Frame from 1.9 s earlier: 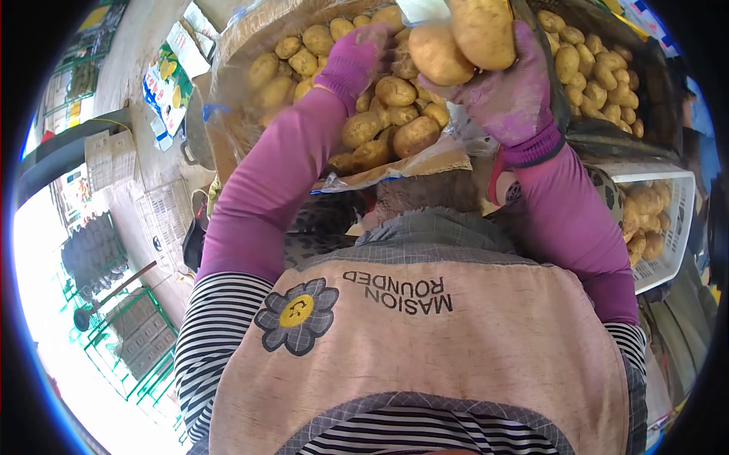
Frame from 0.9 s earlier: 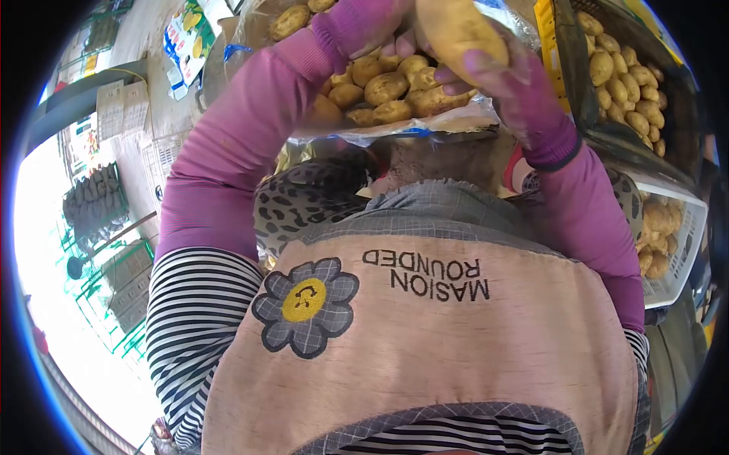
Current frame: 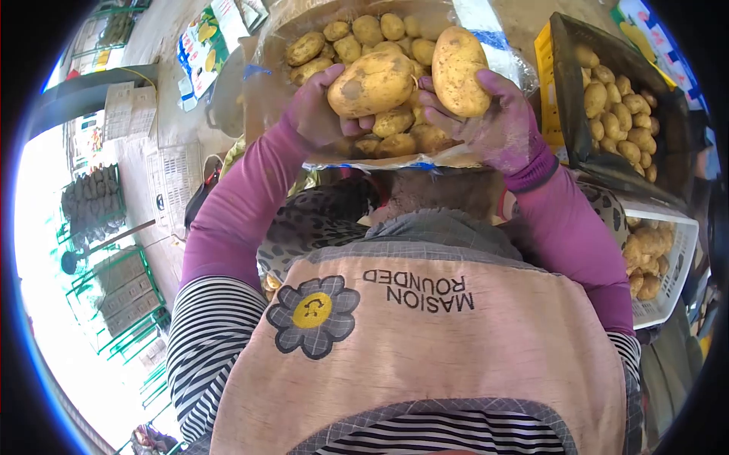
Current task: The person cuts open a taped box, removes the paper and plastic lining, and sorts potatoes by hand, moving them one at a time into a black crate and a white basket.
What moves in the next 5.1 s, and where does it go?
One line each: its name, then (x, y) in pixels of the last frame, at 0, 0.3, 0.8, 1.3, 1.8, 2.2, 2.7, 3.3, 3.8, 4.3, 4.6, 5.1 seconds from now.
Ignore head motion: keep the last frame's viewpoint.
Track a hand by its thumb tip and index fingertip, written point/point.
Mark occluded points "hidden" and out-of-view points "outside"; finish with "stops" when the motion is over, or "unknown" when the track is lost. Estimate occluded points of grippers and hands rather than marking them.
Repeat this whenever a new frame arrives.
large potato with a dark patch: (371, 84) (390, 72) (434, 81) (469, 86) hidden hidden hidden hidden hidden hidden hidden hidden
speckled oval potato: hidden hidden hidden hidden hidden (405, 102) (454, 76) (466, 76) (660, 109) hidden hidden hidden
oval yellow potato: hidden hidden hidden hidden hidden hidden hidden (413, 87) (639, 67) hidden hidden hidden
smooth rounded potato: hidden hidden hidden hidden hidden hidden hidden hidden hidden hidden (391, 73) (470, 65)
left hand: (340, 62)/(381, 77) (355, 54)/(405, 62) (397, 55)/(443, 70) (451, 104)/(446, 69) (343, 116)/(337, 105) (386, 66)/(395, 87) (331, 131)/(333, 129) (392, 57)/(417, 86) (381, 101)/(385, 83) (370, 119)/(388, 103) (386, 60)/(396, 73) (369, 103)/(351, 84)
right hand: (480, 73)/(439, 69) (477, 75)/(462, 67) (485, 77)/(487, 64) (510, 65)/(470, 64) (596, 47)/(564, 28) (411, 123)/(405, 74) (489, 55)/(436, 67) (497, 56)/(440, 55) (663, 103)/(633, 57) (573, 56)/(523, 34) (452, 93)/(448, 52) (496, 67)/(470, 58)

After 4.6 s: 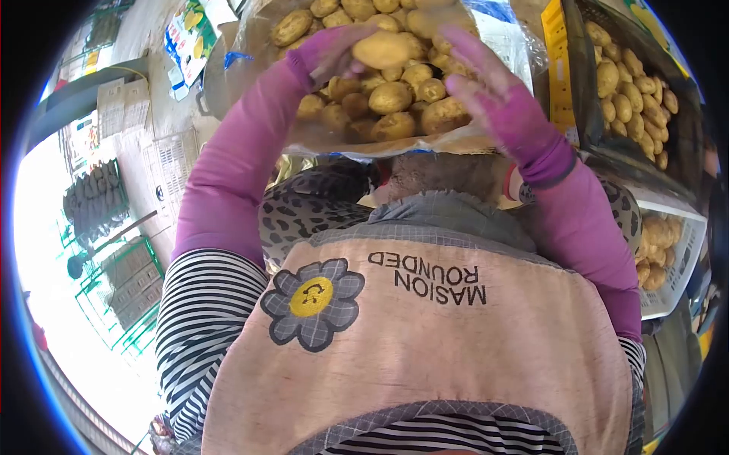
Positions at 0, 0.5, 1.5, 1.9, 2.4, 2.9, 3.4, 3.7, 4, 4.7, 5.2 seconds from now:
smooth rounded potato: (384, 49) (473, 40) (449, 73) (679, 92) hidden hidden hidden hidden hidden hidden hidden
large yellow potato: hidden hidden hidden (368, 57) (369, 46) (453, 64) (436, 80) (472, 59) (679, 85) hidden hidden
large long dirt-streaked potato: (454, 33) (454, 33) (454, 33) (454, 33) (454, 33) hidden hidden hidden hidden (418, 44) (551, 53)
left hand: (376, 36)/(389, 48) (364, 80)/(344, 61) (418, 42)/(421, 51) (371, 37)/(352, 30) (357, 17)/(373, 30) (441, 46)/(438, 25) (423, 72)/(427, 42) (432, 2)/outside (460, 38)/(457, 21) (411, 59)/(420, 44) (340, 30)/(337, 23)
right hand: (452, 74)/(447, 26) (504, 43)/(472, 32) (448, 85)/(451, 42) (679, 96)/(637, 40) (464, 71)/(454, 36) (484, 53)/(463, 51) (484, 64)/(473, 46) (531, 52)/(486, 27) (676, 97)/(646, 49) (456, 78)/(460, 42) (599, 53)/(527, 28)

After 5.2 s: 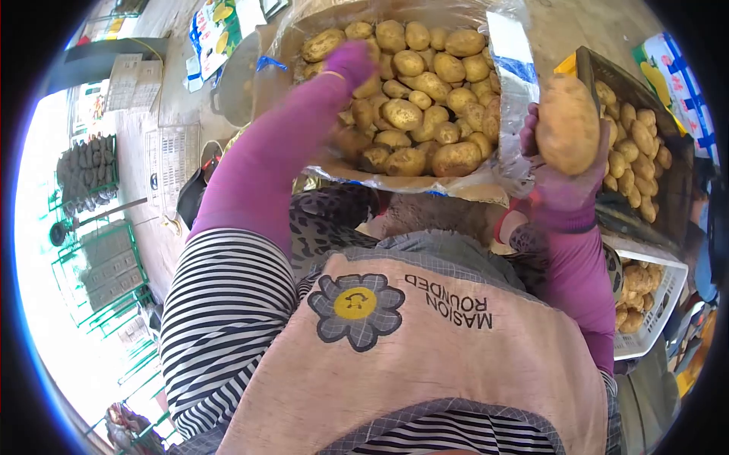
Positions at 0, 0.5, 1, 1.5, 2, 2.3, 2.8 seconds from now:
large long dirt-streaked potato: (567, 123) (547, 126) (586, 166) (677, 294) hidden hidden hidden
mottled yellow potato: hidden (340, 51) (537, 124) hidden hidden hidden hidden
left hand: (373, 59)/(370, 52) (351, 51)/(341, 39) (533, 135)/(562, 107) (624, 188)/(627, 159) (377, 70)/(378, 65) (361, 84)/(359, 74) (420, 114)/(410, 99)
right hand: (607, 124)/(549, 95) (586, 108)/(519, 91) (617, 182)/(606, 142) (675, 320)/(688, 294) (637, 289)/(630, 286) (661, 227)/(654, 162) (492, 103)/(476, 94)

